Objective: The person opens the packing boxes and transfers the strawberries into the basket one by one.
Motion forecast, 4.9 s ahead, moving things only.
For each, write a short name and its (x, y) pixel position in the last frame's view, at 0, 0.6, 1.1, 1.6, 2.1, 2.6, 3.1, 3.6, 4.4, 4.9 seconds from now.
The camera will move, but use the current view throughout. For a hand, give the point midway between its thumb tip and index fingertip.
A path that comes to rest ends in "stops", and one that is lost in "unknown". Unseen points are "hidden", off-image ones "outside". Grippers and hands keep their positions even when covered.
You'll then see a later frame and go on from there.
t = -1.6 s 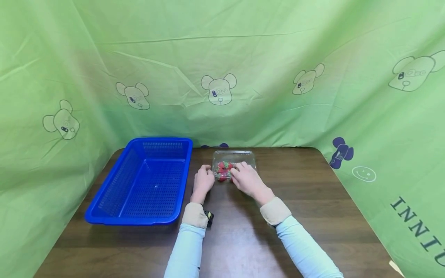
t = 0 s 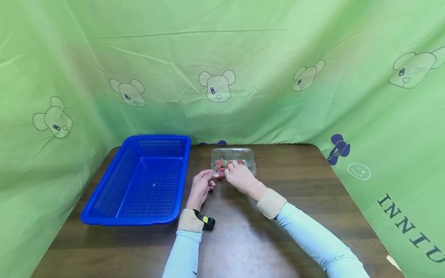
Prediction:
left hand: (217, 172) (218, 174) (220, 176) (219, 178) (219, 178) (220, 180) (219, 184) (219, 184) (219, 184) (220, 189)
right hand: (235, 173) (234, 173) (234, 172) (233, 172) (233, 172) (236, 173) (239, 153) (236, 138) (236, 134) (235, 145)

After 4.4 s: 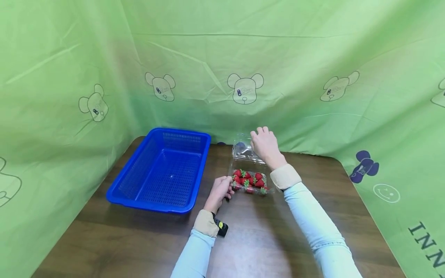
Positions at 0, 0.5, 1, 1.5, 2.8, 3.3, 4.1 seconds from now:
red strawberry: (259, 184) (259, 184) (259, 184) hidden (260, 184) (259, 178) (218, 156)
left hand: (236, 185) (237, 190) (236, 191) (154, 162) (129, 173) stops
right hand: (258, 137) (256, 148) (251, 165) (260, 178) (263, 185) (265, 180) (220, 157)

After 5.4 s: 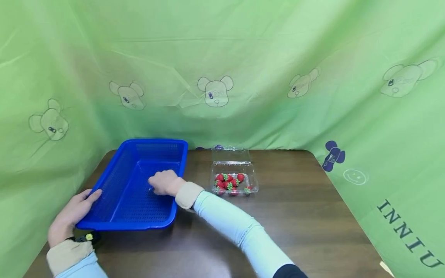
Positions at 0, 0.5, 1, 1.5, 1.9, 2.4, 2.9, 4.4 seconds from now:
red strawberry: (220, 178) (220, 178) (220, 178) (220, 178) (220, 178) (219, 177) (221, 175) (156, 146)
right hand: (157, 190) (157, 180) (175, 157) (206, 158) (221, 168) (228, 180) (227, 178) (161, 148)

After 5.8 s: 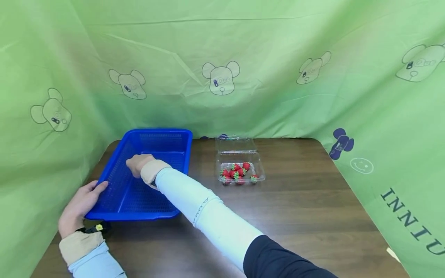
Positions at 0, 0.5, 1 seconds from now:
right hand: (137, 173) (140, 161) (157, 147)

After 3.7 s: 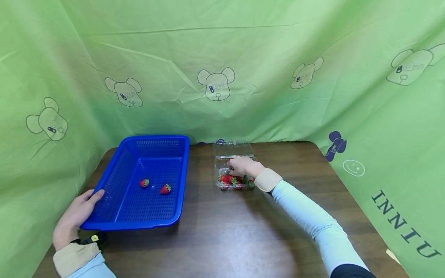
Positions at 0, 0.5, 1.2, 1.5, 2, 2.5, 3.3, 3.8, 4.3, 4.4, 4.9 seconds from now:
red strawberry: (234, 171) (234, 168) (211, 141) (191, 137) (171, 132) (155, 137) (133, 156) (133, 167) (134, 177) stops
right hand: (235, 174) (236, 170) (213, 144) (195, 139) (173, 135) (156, 140) (136, 160) (131, 171) (135, 179) (134, 178) (132, 159)

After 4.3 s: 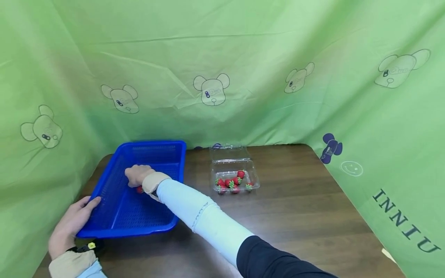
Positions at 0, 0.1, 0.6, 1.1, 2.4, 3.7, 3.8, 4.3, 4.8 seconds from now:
red strawberry: (229, 183) (229, 183) (229, 183) (229, 183) (229, 183) (222, 163) (220, 159) (195, 143) (161, 137)
right hand: (132, 185) (131, 184) (129, 165) (154, 147) (229, 167) (225, 167) (222, 163) (195, 146) (160, 142)

